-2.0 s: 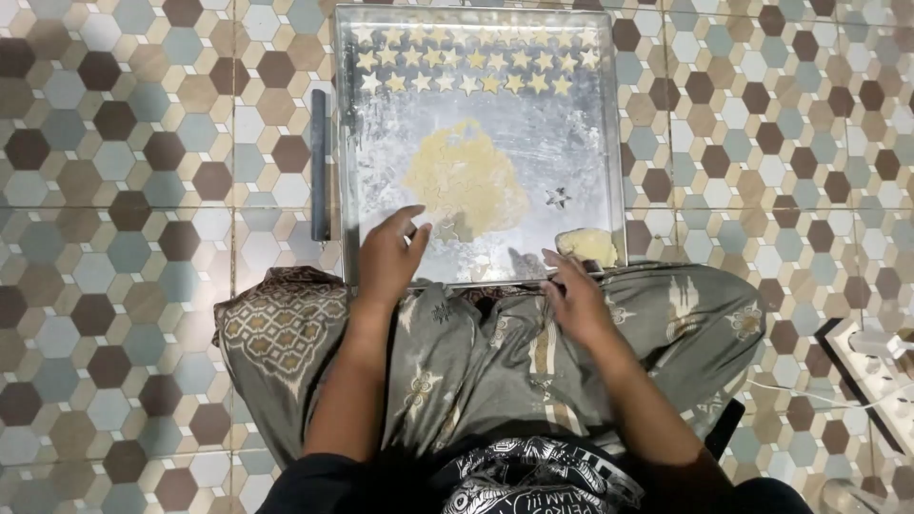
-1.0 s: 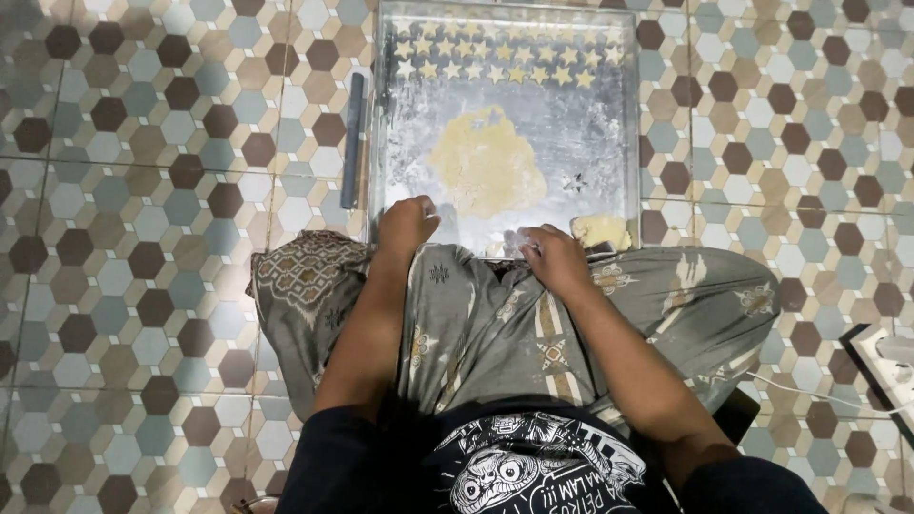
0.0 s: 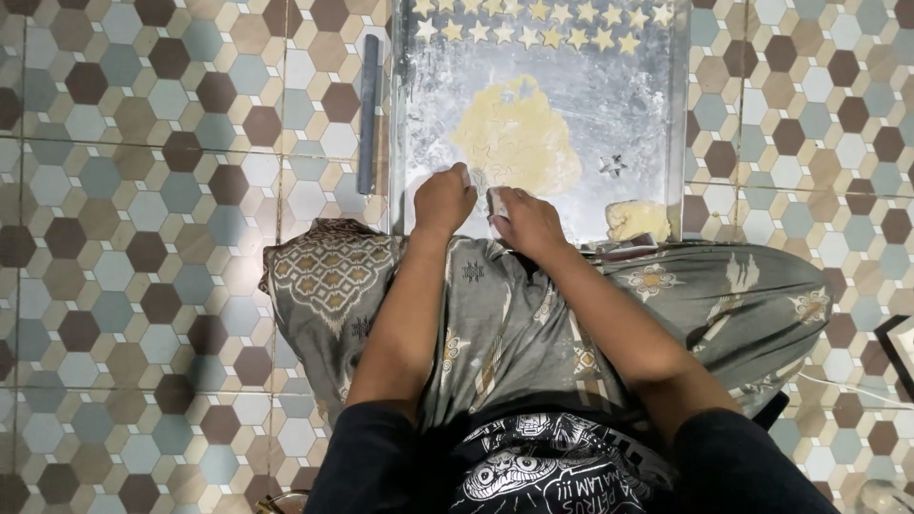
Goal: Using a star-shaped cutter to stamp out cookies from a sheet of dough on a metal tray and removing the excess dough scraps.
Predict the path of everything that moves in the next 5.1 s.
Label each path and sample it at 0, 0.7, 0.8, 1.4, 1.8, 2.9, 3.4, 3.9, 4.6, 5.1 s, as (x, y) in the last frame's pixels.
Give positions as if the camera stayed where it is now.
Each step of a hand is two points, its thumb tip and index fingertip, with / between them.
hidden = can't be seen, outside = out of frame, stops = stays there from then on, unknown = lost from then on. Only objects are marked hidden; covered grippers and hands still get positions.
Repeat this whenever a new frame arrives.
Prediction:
metal star-shaped cutter: (614, 166) (614, 166) (614, 166) (614, 166) (614, 166) (593, 194) (590, 208) (586, 223) stops
dough star: hidden hidden hidden (507, 216) (542, 171) (618, 96) stops
left hand: (469, 191)/(462, 188) (472, 187)/(463, 188) (472, 187)/(464, 188) (474, 185)/(468, 185) (475, 185)/(468, 186) (467, 180)/(460, 178) (458, 167)/(454, 164) (462, 157)/(458, 152) (464, 120)/(475, 103) (460, 125)/(465, 122)
right hand: (496, 220)/(499, 194) (501, 223)/(502, 205) (509, 223)/(504, 207) (505, 230)/(507, 223) (551, 177)/(551, 170) (585, 206)/(595, 185) (534, 99)/(541, 85) (519, 103)/(521, 99) (526, 121)/(527, 119) (531, 131)/(532, 116)

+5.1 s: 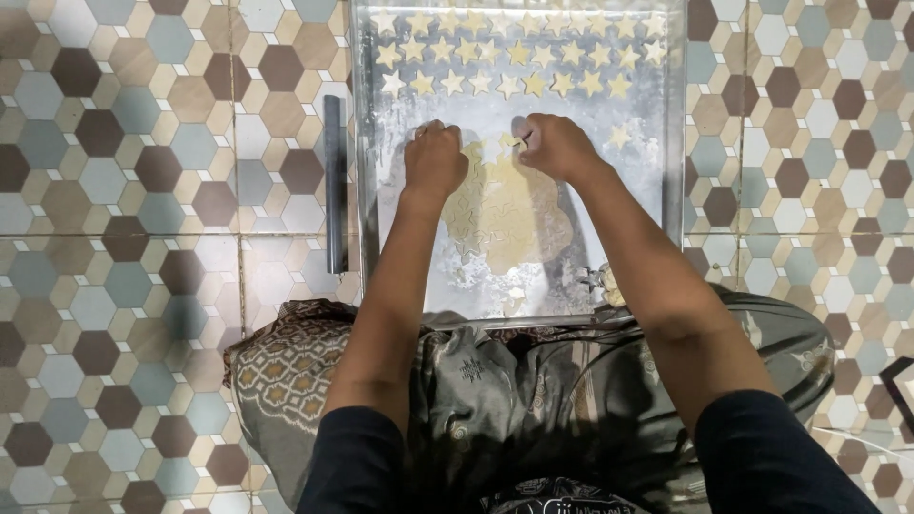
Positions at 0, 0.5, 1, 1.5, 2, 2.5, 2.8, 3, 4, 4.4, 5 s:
clump of dough scraps: hidden hidden hidden (515, 163) (519, 152) (502, 137) (501, 128) (500, 131) (454, 158) (535, 239) (529, 270)
left hand: (448, 154)/(453, 148) (453, 214)/(458, 196) (450, 195)/(456, 177) (506, 180)/(522, 145) (511, 164)/(524, 149) (503, 148)/(507, 138) (499, 141)/(501, 135) (495, 143)/(500, 134) (467, 172)/(468, 160) (542, 250)/(547, 244) (474, 263)/(474, 253)
right hand: (525, 158)/(526, 140) (530, 161)/(529, 156) (533, 159)/(535, 153) (535, 171)/(535, 164) (532, 159)/(532, 154) (547, 174)/(538, 152) (502, 169)/(504, 158) (505, 160)/(507, 156) (552, 160)/(551, 149) (615, 266)/(612, 257) (588, 266)/(587, 254)

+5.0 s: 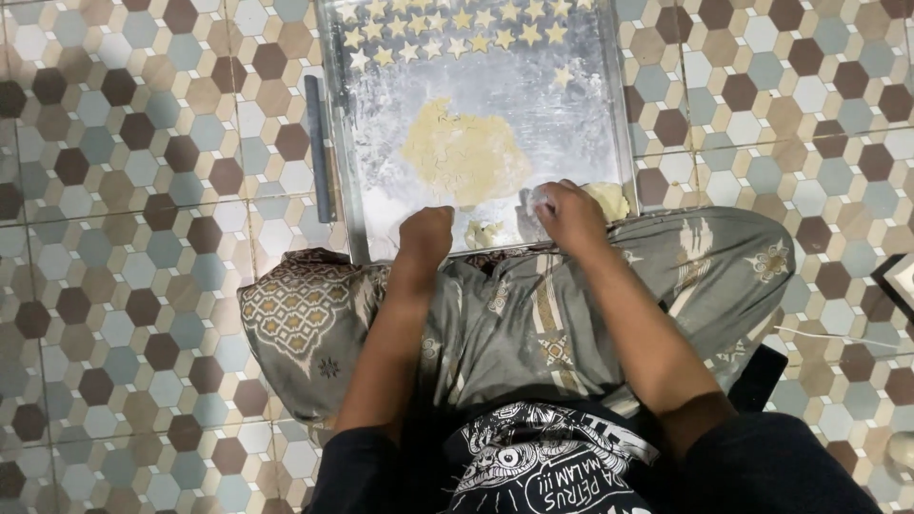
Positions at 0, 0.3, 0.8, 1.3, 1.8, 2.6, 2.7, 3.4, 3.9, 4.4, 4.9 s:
metal star-shaped cutter: (546, 212) (546, 212) (548, 209) (550, 206) (598, 193) (589, 187) (591, 179) hidden hidden hidden hidden
left hand: (444, 226)/(446, 219) (455, 236)/(447, 227) (432, 220)/(431, 220) (444, 214)/(442, 214) (436, 202)/(436, 201) (417, 101)/(423, 87) (426, 96)/(429, 87) (430, 100)/(427, 93) (430, 95)/(426, 91) (435, 100)/(426, 90) (416, 96)/(413, 96)
right hand: (540, 208)/(539, 198) (482, 238)/(477, 228) (523, 217)/(523, 216) (553, 220)/(551, 194) (602, 203)/(604, 185) (582, 199)/(592, 173) (586, 180)/(597, 157) (589, 157)/(596, 148) (589, 158)/(597, 148) (588, 160)/(595, 150) (581, 160)/(582, 149)

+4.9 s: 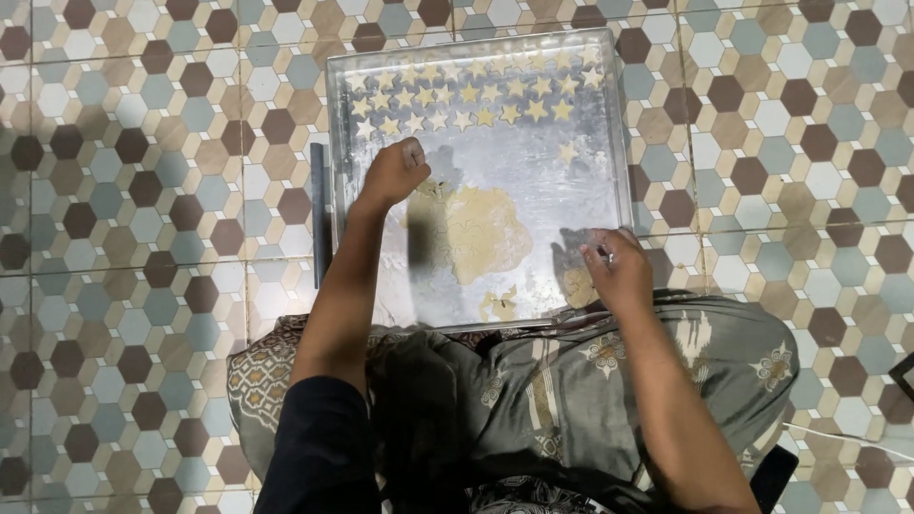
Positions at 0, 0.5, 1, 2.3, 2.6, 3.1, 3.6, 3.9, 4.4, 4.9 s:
dough star: hidden hidden (443, 198) (507, 173) (545, 161) stops
ragged dough trimmings: hidden hidden hidden hidden hidden hidden hidden (441, 218) (442, 237) (442, 226)
left hand: (422, 171)/(419, 170) (430, 186)/(425, 181) (406, 204)/(404, 202) (390, 179)/(391, 197) (415, 201)/(415, 186) (419, 194)/(423, 192) (424, 218)/(425, 217) (430, 232)/(431, 233) (434, 224)/(436, 232) (449, 237)/(443, 233)
right hand: (589, 249)/(591, 237) (439, 213)/(442, 180) (462, 203)/(453, 192) (509, 175)/(522, 161) (563, 195)/(573, 184) (558, 257)/(560, 247) (489, 237)/(485, 218) (459, 220)/(457, 215) (453, 238)/(453, 234) (461, 226)/(455, 214)

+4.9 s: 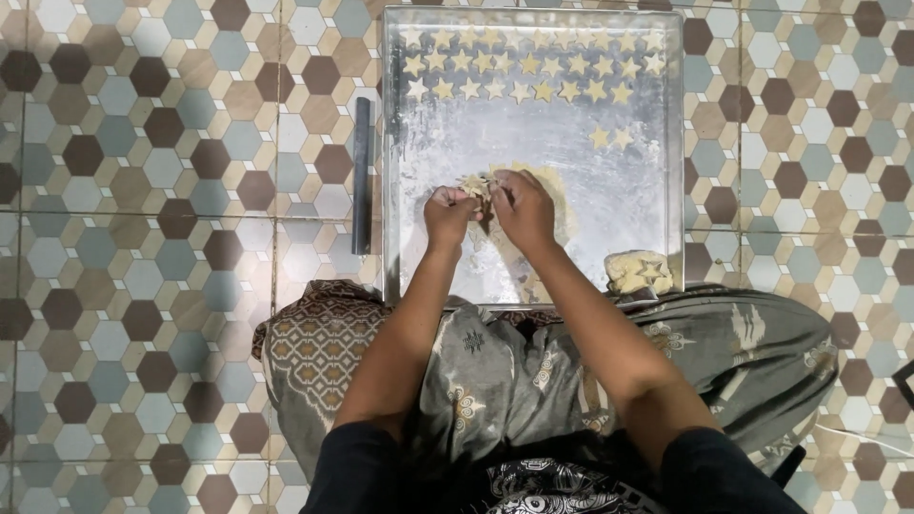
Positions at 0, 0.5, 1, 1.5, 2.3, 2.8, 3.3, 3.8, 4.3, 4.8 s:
dough star: hidden (476, 174) (487, 161) (578, 109) (585, 112) stops
dough star: hidden hidden hidden hidden hidden hidden hidden hidden (495, 143) (539, 128)
ragged dough trimmings: (473, 190) (462, 185) (471, 185) (473, 186) (479, 187) (490, 197) (491, 198) (481, 207) (481, 194) (470, 189)
left hand: (475, 203)/(468, 198) (463, 197)/(452, 176) (466, 195)/(464, 188) (468, 195)/(466, 186) (474, 200)/(477, 191) (484, 216)/(488, 207) (485, 220)/(490, 210) (476, 218)/(479, 208) (469, 209)/(471, 200) (461, 199)/(461, 189)
right hand: (500, 191)/(494, 178) (480, 181)/(483, 180) (493, 163)/(492, 165) (584, 115)/(583, 121) (513, 160)/(499, 155) (496, 173)/(511, 156) (494, 180)/(503, 169) (495, 178)/(505, 164) (498, 156)/(502, 152) (567, 155)/(569, 145)

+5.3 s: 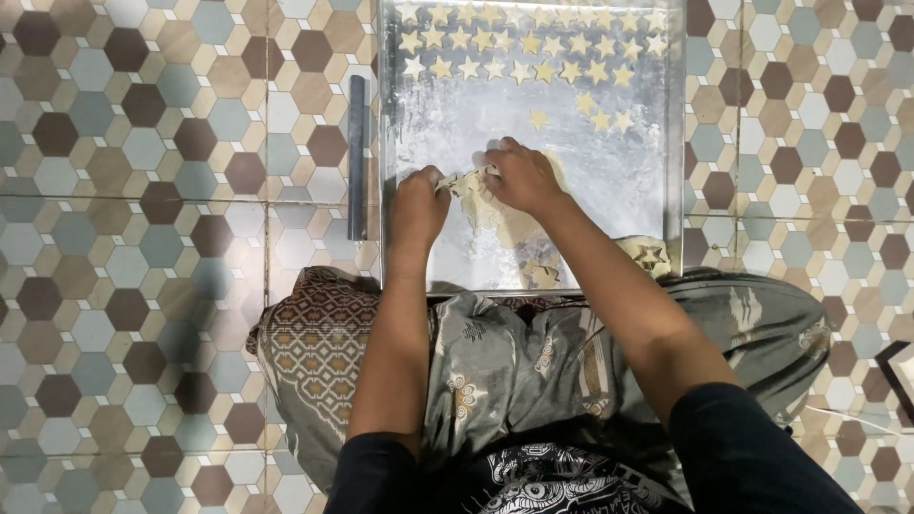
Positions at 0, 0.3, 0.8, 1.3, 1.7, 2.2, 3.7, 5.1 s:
ragged dough trimmings: (454, 183) (445, 194) (432, 190) (421, 174) (407, 192) (419, 197) (497, 193) (498, 208)
left hand: (441, 193)/(441, 187) (441, 205)/(437, 199) (427, 198)/(422, 193) (418, 175)/(413, 167) (382, 156)/(397, 178) (400, 158)/(409, 175) (508, 194)/(506, 207) (496, 191)/(502, 202)
right hand: (488, 178)/(485, 164) (483, 176)/(486, 165) (503, 159)/(502, 159) (504, 160)/(506, 158) (517, 153)/(513, 152) (531, 162)/(528, 159) (531, 210)/(527, 208) (523, 140)/(525, 142)

